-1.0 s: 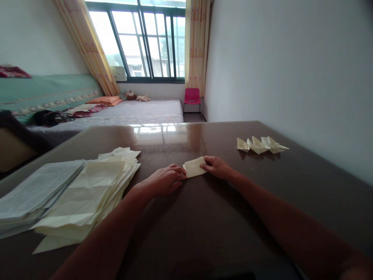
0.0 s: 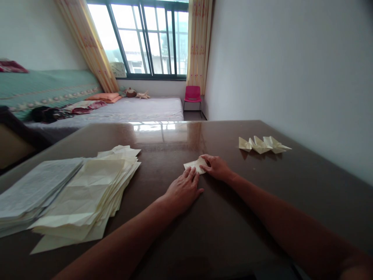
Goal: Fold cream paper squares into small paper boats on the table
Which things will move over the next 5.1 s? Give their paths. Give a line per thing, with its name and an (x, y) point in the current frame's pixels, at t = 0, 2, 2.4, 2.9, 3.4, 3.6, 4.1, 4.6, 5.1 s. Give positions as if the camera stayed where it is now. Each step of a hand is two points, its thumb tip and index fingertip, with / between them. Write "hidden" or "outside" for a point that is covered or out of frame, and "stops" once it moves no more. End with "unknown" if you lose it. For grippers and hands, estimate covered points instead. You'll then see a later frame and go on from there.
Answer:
folded cream paper: (195, 166) (196, 168) (198, 165) (200, 160) (204, 167) (200, 167) (198, 170) stops
left hand: (203, 191)/(199, 174) (191, 174)/(184, 181) (190, 176)/(189, 171) (191, 166)/(189, 167) (195, 176)/(198, 172) (195, 177)/(195, 178) (189, 183)/(196, 184) (186, 184)/(194, 186) (188, 184)/(197, 182)
right hand: (202, 166)/(200, 159) (212, 172)/(210, 174) (206, 165)/(204, 155) (204, 166)/(202, 160) (204, 159)/(205, 162) (204, 166)/(204, 156) (210, 183)/(207, 183) (206, 174)/(210, 176) (205, 173)/(210, 176)

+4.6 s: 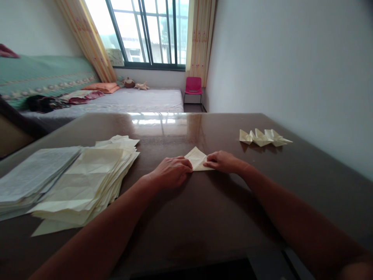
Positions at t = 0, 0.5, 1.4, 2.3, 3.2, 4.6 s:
left hand: (184, 174)/(193, 176) (186, 174)/(195, 172) (191, 177)/(201, 173) (191, 172)/(198, 168) (186, 165)/(190, 163) (194, 165)/(191, 167)
right hand: (204, 165)/(208, 167) (204, 164)/(209, 167) (204, 164)/(209, 161) (208, 171)/(203, 167) (205, 159)/(201, 162) (205, 173)/(198, 168)

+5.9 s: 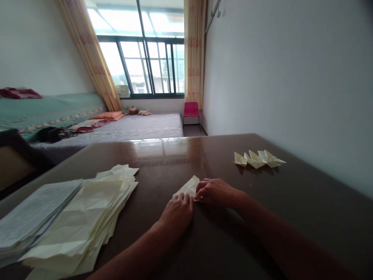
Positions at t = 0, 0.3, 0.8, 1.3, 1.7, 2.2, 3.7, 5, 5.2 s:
folded cream paper: (189, 188) (190, 190) (191, 190) (192, 190) (193, 186) (190, 186) (197, 197) stops
left hand: (187, 206)/(191, 199) (189, 213)/(196, 199) (192, 210)/(199, 200) (193, 209)/(200, 201) (192, 199)/(195, 194) (186, 194)/(186, 179) (182, 196)/(188, 192) (188, 198)/(191, 200) (188, 193)/(191, 192)
right hand: (200, 201)/(196, 202) (205, 198)/(197, 200) (207, 195)/(193, 189) (205, 187)/(195, 180) (198, 186)/(196, 171) (199, 190)/(194, 179) (201, 188)/(199, 188) (204, 200)/(206, 204) (204, 199)/(206, 199)

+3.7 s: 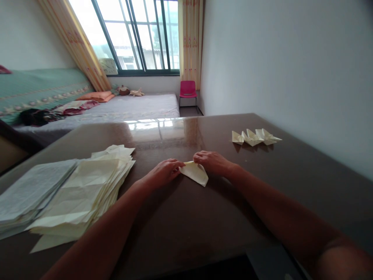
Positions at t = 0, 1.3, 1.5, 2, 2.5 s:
right hand: (198, 164)/(196, 164) (200, 175)/(202, 178) (200, 173)/(202, 174) (201, 174)/(202, 173) (204, 174)/(205, 174)

